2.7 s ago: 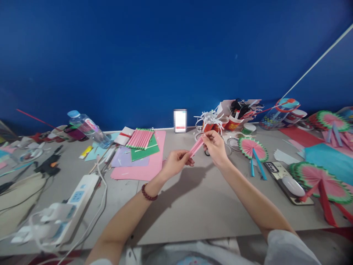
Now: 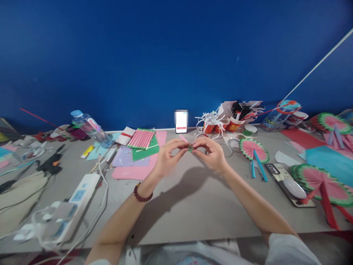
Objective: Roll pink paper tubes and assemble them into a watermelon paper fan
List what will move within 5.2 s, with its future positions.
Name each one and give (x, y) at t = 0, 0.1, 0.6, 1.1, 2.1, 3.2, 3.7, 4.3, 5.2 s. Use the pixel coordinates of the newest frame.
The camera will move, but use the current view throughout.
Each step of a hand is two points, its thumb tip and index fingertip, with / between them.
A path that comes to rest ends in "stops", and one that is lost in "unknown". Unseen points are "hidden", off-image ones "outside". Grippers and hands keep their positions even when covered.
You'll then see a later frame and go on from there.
folded pink paper strip with green edge: (189, 148) (189, 148) (187, 152) (189, 151) (192, 154) (193, 158) (193, 161) (191, 161) (187, 157)
left hand: (188, 150)/(191, 146) (188, 150)/(191, 146) (187, 150)/(190, 148) (187, 151)/(190, 148) (189, 155)/(194, 153) (188, 151)/(189, 149) (187, 148)/(187, 147) (184, 144)/(182, 145) (183, 145)/(180, 150)
right hand: (193, 152)/(193, 148) (193, 152)/(193, 149) (192, 152)/(193, 150) (195, 150)/(193, 149) (195, 154)/(194, 151) (192, 148)/(191, 150) (189, 153)/(189, 154) (188, 156)/(185, 155) (187, 156)/(184, 155)

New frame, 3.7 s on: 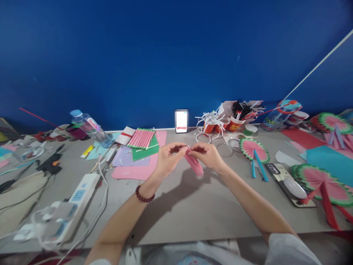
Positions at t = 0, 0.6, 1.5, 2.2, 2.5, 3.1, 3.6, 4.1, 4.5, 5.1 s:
folded pink paper strip with green edge: (194, 161) (191, 161) (187, 157) (188, 156) (186, 155) (184, 153) (181, 150) (180, 150) (179, 150) (184, 153)
left hand: (187, 148)/(187, 147) (185, 144)/(182, 145) (184, 145)/(180, 150) (182, 144)/(179, 150) (185, 147)/(183, 149) (182, 145)/(180, 148) (179, 143)/(175, 145) (177, 142)/(175, 144) (176, 141)/(174, 144) (183, 144)/(179, 148)
right hand: (189, 153)/(189, 154) (188, 156)/(185, 154) (187, 156)/(184, 155) (187, 154)/(185, 156) (187, 155)/(184, 155) (187, 155)/(185, 158) (189, 155)/(186, 160) (192, 153)/(186, 160) (190, 156)/(186, 161) (187, 155)/(189, 162)

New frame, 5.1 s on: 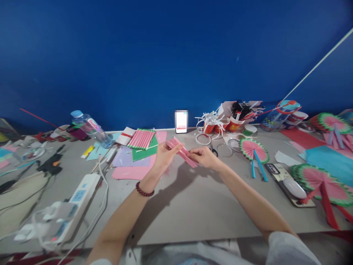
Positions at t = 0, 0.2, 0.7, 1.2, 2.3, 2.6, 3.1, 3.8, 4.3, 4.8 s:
folded pink paper strip with green edge: (184, 153) (183, 154) (187, 154) (188, 155) (186, 167) (185, 166) (188, 167) (184, 164) (182, 160) (180, 157)
left hand: (183, 144)/(179, 148) (179, 141)/(179, 141) (191, 155)/(194, 151) (190, 156)/(193, 154) (186, 147)/(185, 148) (184, 146)/(184, 146) (187, 148)/(186, 146) (183, 145)/(179, 145) (178, 142)/(175, 142) (175, 140)/(171, 141)
right hand: (187, 155)/(189, 162) (186, 156)/(187, 163) (188, 154)/(188, 157) (189, 155)/(186, 154) (188, 155)/(188, 160) (185, 157)/(186, 159) (187, 154)/(187, 159) (183, 159)/(182, 161) (184, 159)/(181, 161) (183, 160)/(179, 159)

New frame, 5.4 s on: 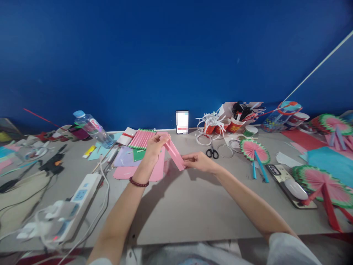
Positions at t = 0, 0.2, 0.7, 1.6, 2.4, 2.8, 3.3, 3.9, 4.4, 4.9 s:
folded pink paper strip with green edge: (174, 152) (177, 159) (183, 146) (188, 154) (185, 148) (189, 156) (187, 153) (189, 148) (190, 149) (189, 152)
left hand: (169, 137)/(166, 138) (180, 145)/(178, 143) (170, 136)/(168, 136) (185, 155)/(185, 155) (177, 141)/(177, 137) (187, 150)/(187, 144) (189, 151)/(189, 149) (186, 150)/(188, 150) stops
right hand: (183, 164)/(177, 158) (185, 157)/(180, 153) (189, 153)/(188, 149) (192, 154)/(192, 155) (194, 149)/(193, 145) (190, 152)/(189, 155) (191, 152)/(190, 149) (193, 153)/(192, 153) (193, 154)/(192, 154) (192, 153)/(191, 150)

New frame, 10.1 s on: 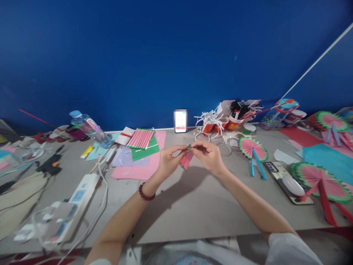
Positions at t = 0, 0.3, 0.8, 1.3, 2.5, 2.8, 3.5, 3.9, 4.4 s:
folded pink paper strip with green edge: (186, 157) (184, 156) (182, 153) (182, 152) (190, 151) (186, 153) (184, 155) (189, 151) (186, 140)
left hand: (187, 151)/(189, 148) (187, 151)/(188, 148) (187, 151)/(184, 142) (188, 153)/(185, 141) (191, 151)/(190, 155) (190, 154)/(191, 152) (189, 155)/(189, 154) (189, 156)/(188, 160) (176, 150)/(181, 138)
right hand: (192, 149)/(191, 148) (191, 148)/(191, 142) (190, 150)/(189, 147) (192, 149)/(191, 149) (190, 149)/(189, 143) (192, 147)/(192, 147) (191, 147)/(192, 148) (191, 148)/(192, 149) (197, 139)/(200, 141)

